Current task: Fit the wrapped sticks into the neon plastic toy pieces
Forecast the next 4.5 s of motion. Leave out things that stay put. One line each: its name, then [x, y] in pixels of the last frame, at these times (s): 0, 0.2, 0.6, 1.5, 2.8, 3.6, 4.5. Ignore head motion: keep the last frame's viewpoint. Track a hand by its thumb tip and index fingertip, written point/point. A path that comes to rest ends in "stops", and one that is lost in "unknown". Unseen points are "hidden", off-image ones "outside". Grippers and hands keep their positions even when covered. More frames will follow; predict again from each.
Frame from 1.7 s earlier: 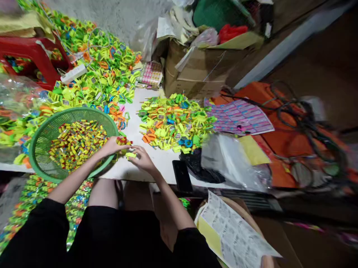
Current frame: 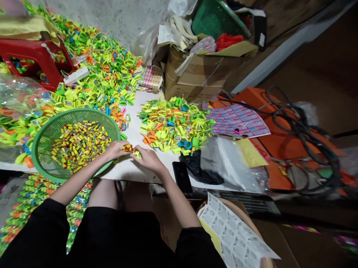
bunch of yellow-red wrapped sticks: [127, 148] [127, 148] [128, 153] [124, 141] [127, 146] [127, 149] [121, 138]
left hand: [131, 153]/[129, 150] [131, 153]/[129, 150] [131, 157]/[129, 155] [133, 145]/[128, 147] [133, 153]/[130, 148] [132, 155]/[129, 153] [130, 140]/[128, 141]

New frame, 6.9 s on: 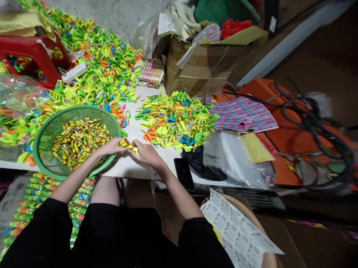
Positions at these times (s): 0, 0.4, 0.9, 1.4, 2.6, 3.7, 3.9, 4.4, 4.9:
bunch of yellow-red wrapped sticks: [124, 143] [124, 143] [124, 144] [121, 140] [120, 138] [120, 145] [120, 146] [119, 146] [117, 141]
neon yellow plastic toy piece: [135, 150] [134, 150] [134, 151] [143, 147] hidden hidden hidden hidden hidden
blue plastic toy piece: [124, 134] [124, 134] [124, 134] [124, 134] [133, 140] [131, 149] [130, 149] [133, 145] hidden
left hand: [130, 149]/[128, 148] [130, 150]/[127, 150] [130, 151]/[127, 151] [130, 146]/[130, 144] [127, 142]/[126, 142] [126, 151]/[125, 152] [125, 152]/[126, 152] [126, 151]/[125, 154] [126, 143]/[122, 151]
right hand: [129, 151]/[132, 146] [129, 151]/[132, 146] [129, 152]/[132, 148] [139, 150]/[141, 150] [129, 139]/[130, 142] [125, 151]/[128, 147] [124, 151]/[127, 149] [127, 147]/[131, 149] [132, 135]/[134, 130]

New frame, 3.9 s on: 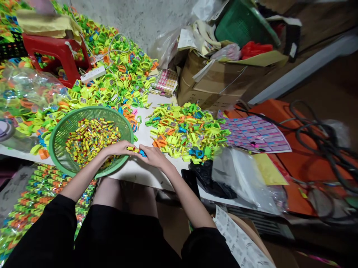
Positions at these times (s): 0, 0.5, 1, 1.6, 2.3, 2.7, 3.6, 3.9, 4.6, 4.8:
green plastic toy piece: [135, 138] [135, 138] [135, 138] [141, 138] [145, 147] [143, 146] [142, 150] [141, 152] hidden hidden
left hand: [138, 155]/[137, 155] [138, 154]/[136, 157] [140, 147]/[134, 154] [137, 144]/[135, 149] [139, 152]/[139, 150] [138, 152]/[136, 151] [137, 151]/[136, 152] [136, 152]/[136, 152] [109, 135]/[106, 129] [115, 137]/[111, 131]
right hand: [136, 155]/[139, 153] [140, 151]/[142, 153] [143, 139]/[145, 135] [138, 140]/[140, 136] [143, 150]/[138, 143] [138, 151]/[136, 144] [136, 152]/[136, 147] [136, 152]/[135, 150] [162, 154]/[165, 146] [140, 166]/[140, 159]

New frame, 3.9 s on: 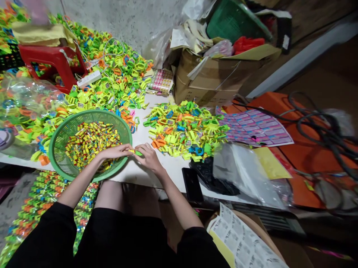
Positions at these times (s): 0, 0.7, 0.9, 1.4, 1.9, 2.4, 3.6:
left hand: [134, 153]/[134, 154] [107, 138]/[104, 132] [113, 140]/[109, 134] [112, 139]/[112, 135] [107, 119]/[106, 119] [108, 131]/[109, 127] [110, 138]/[111, 135]
right hand: [134, 154]/[133, 152] [160, 154]/[163, 146] [140, 167]/[140, 161] [138, 170]/[136, 165] stops

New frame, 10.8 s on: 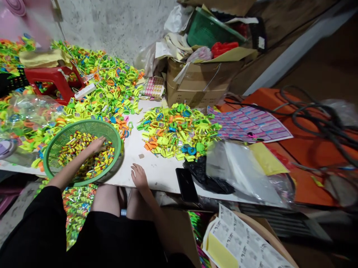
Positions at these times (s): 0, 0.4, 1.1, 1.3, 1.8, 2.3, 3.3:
bunch of yellow-red wrapped sticks: hidden hidden hidden hidden [104, 140] [128, 161] [132, 167]
right hand: [133, 170]/[130, 167] [133, 170]/[131, 167] [133, 170]/[131, 166] [133, 170]/[131, 166] [133, 170]/[130, 166] [137, 167]/[137, 154] [131, 172]/[132, 160]

